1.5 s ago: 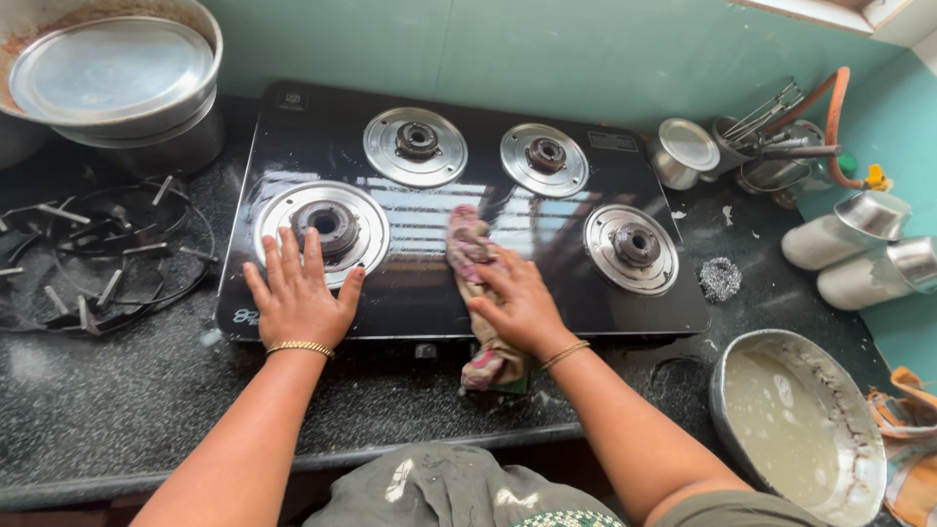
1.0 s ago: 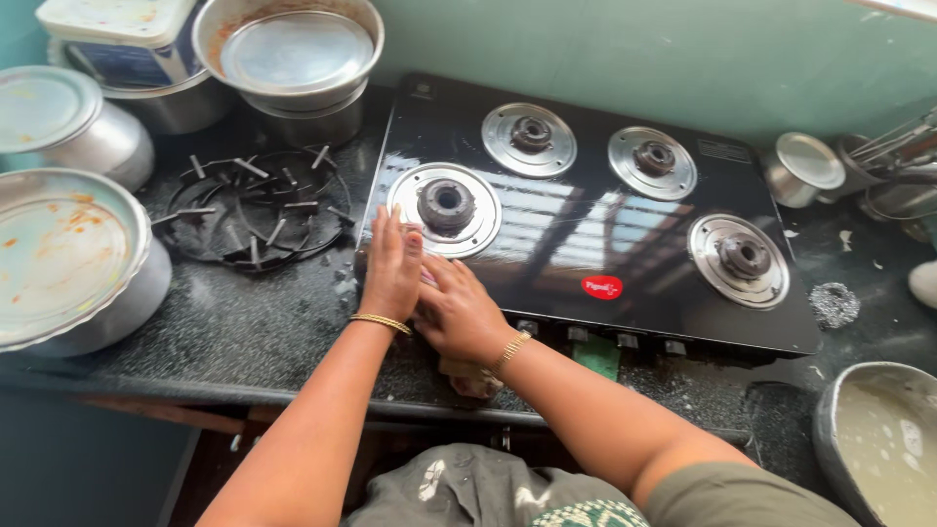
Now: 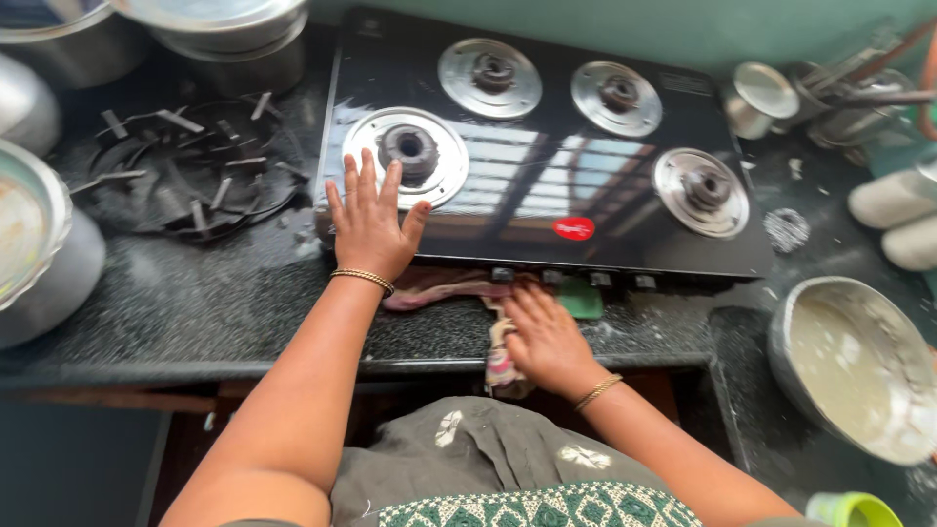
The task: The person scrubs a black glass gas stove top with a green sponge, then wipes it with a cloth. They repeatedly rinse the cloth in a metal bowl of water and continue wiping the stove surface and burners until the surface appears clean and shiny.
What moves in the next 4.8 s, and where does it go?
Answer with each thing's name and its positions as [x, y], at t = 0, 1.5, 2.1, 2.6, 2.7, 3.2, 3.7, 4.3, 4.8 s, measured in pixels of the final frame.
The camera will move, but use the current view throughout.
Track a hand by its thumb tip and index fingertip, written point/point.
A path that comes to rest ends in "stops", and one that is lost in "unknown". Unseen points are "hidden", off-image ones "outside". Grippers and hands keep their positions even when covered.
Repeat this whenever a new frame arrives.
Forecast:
pink and beige patterned cloth: [490, 315] [842, 369] [811, 354] [816, 376] [813, 369] [876, 384] outside [816, 377] outside
green sponge: [580, 302] [765, 293] stops
left hand: [430, 201]/[395, 159] [547, 222]/[540, 194] [745, 385]/[778, 356] [777, 370]/[797, 353] [779, 366]/[799, 353] [816, 375]/[828, 348] outside [792, 413]/[815, 349] [934, 372]/outside
right hand: [510, 336]/[509, 298] [922, 361]/[909, 340] [756, 418]/[763, 378] [824, 384]/[820, 367] [804, 396]/[811, 359] outside outside [811, 398]/[838, 373] outside

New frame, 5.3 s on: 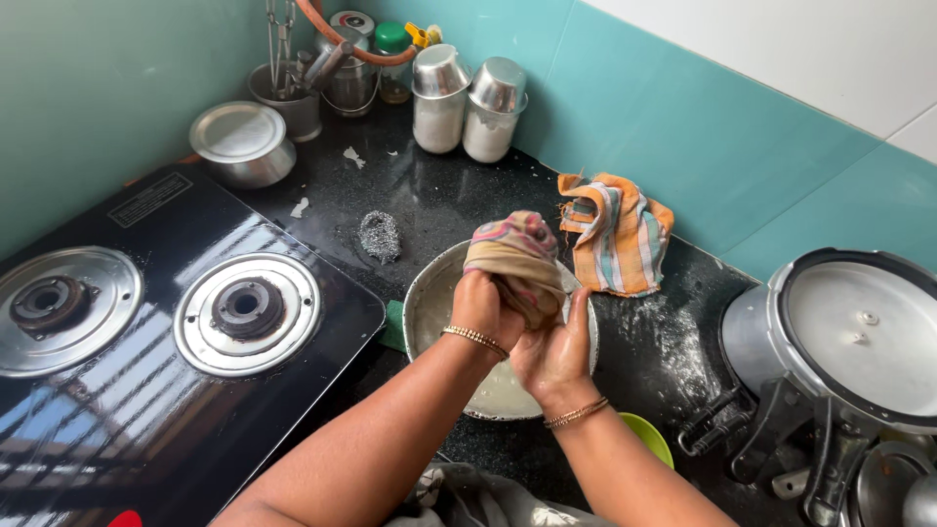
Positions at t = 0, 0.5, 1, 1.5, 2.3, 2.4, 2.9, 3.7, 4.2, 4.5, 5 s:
pink and beige patterned cloth: [518, 263] [523, 301] [520, 313] [525, 291] [537, 307] [551, 326] [543, 295] [541, 303] [412, 448] outside outside
left hand: [503, 239]/[529, 225] [483, 300]/[504, 300] [489, 268]/[504, 281] [500, 265]/[517, 285] [543, 299]/[547, 285] [554, 313]/[559, 301] [589, 389]/[588, 384] [562, 358]/[569, 347] [420, 397]/[399, 353] outside unknown
right hand: [586, 288]/[529, 273] [561, 261]/[548, 259] [556, 293]/[545, 290] [522, 316]/[522, 283] [561, 284]/[540, 276] [557, 287]/[529, 280] [514, 313]/[498, 321] [501, 294]/[505, 284] [400, 354]/[367, 369] outside outside

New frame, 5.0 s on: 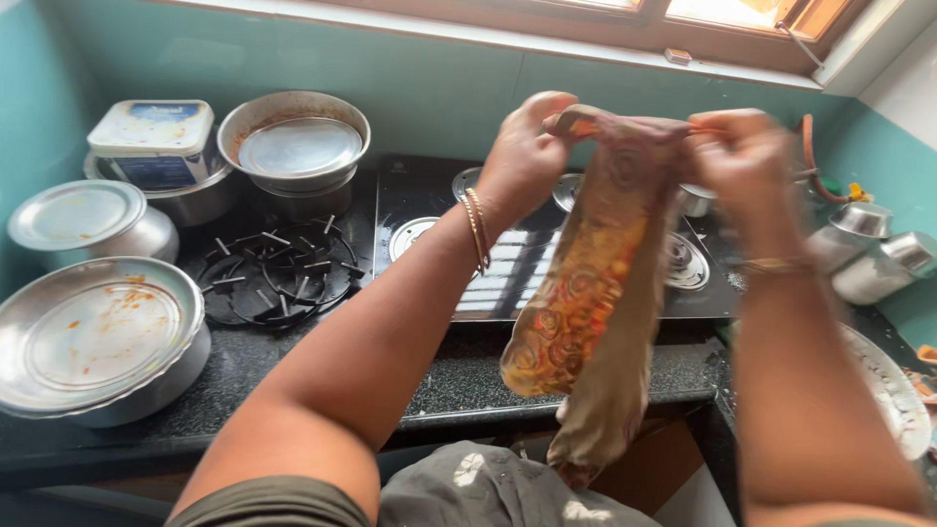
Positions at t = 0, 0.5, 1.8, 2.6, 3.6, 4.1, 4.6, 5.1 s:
pink and beige patterned cloth: [603, 285] [550, 323] [540, 243] [482, 245] [567, 289] [553, 282] [582, 287] [522, 80]
left hand: [570, 135]/[571, 100] [426, 316]/[413, 271] [443, 313]/[417, 264] [441, 319]/[415, 269] [434, 320]/[411, 271] [431, 321]/[410, 272] [434, 311]/[414, 268] [427, 314]/[405, 267]
right hand: [695, 131]/[699, 120] [511, 295]/[528, 267] [486, 232]/[491, 222] [448, 202]/[468, 184] [535, 206]/[532, 200] [546, 198]/[564, 197] [579, 244]/[593, 226] [527, 88]/[532, 66]

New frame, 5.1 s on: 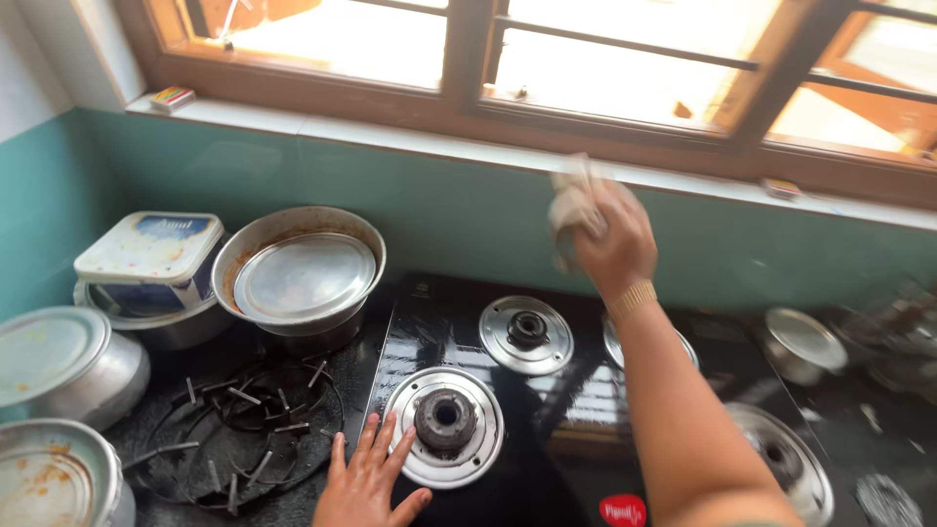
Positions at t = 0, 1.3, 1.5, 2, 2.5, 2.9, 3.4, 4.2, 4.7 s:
pink and beige patterned cloth: [577, 212] [566, 289] [462, 292] [389, 351] [418, 484] [588, 490] [419, 342] [541, 406] [571, 361]
left hand: [427, 492]/[408, 427] [414, 507]/[395, 436] [420, 505]/[398, 434] [422, 481]/[385, 414] [355, 474]/[337, 410] [430, 446]/[405, 394] [441, 480]/[407, 421] [432, 493]/[399, 431] [426, 499]/[394, 435]
right hand: [582, 222]/[591, 197] [529, 295]/[534, 277] [459, 300]/[462, 295] [390, 376]/[390, 361] outside/[428, 483] [606, 453]/[577, 433] [445, 348]/[458, 333] [553, 424]/[548, 395] [566, 350]/[572, 309]

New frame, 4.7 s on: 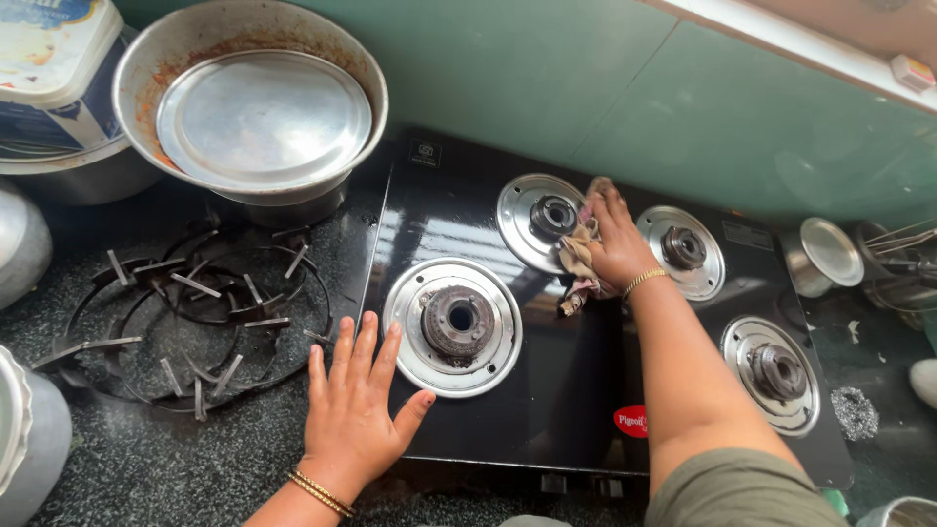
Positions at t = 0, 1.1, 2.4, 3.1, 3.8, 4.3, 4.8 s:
pink and beige patterned cloth: [584, 249] [672, 350] [466, 421] [286, 445] [450, 483] [705, 490] [656, 437]
left hand: [428, 394]/[392, 325] [420, 373]/[389, 311] [322, 434]/[300, 355] [223, 500]/[203, 408] [313, 454]/[298, 368] [503, 405]/[475, 335] [527, 360]/[471, 299]
right hand: [582, 237]/[596, 190] [677, 344]/[696, 318] [494, 455]/[475, 445] [285, 481]/[289, 405] [482, 518]/[494, 461] [728, 521]/[730, 498] [642, 478]/[633, 407]

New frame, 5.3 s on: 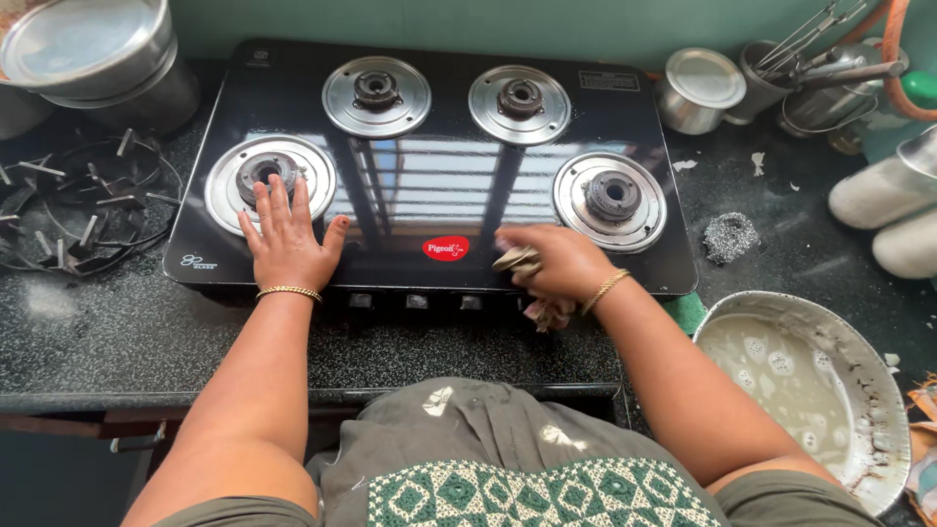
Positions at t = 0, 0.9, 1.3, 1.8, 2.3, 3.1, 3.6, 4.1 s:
pink and beige patterned cloth: [536, 285] [618, 218] [488, 243] [417, 244] [677, 288] [646, 142] [639, 136] [639, 136]
small steel pot with lid: [700, 91] [700, 91] [700, 91] [700, 91] [700, 91] [700, 91] [707, 98] [754, 168]
left hand: [351, 208]/[298, 164] [352, 220]/[306, 182] [354, 223]/[311, 185] [344, 230]/[306, 187] [342, 230]/[300, 191] [339, 251]/[297, 207] [332, 264]/[288, 221] [333, 256]/[289, 214]
right hand: [519, 284]/[502, 236] [642, 208]/[621, 194] [492, 251]/[502, 200] [420, 267]/[430, 223] [660, 292]/[694, 271] [639, 144]/[648, 119] [726, 94]/[744, 111] [775, 174]/[776, 171]

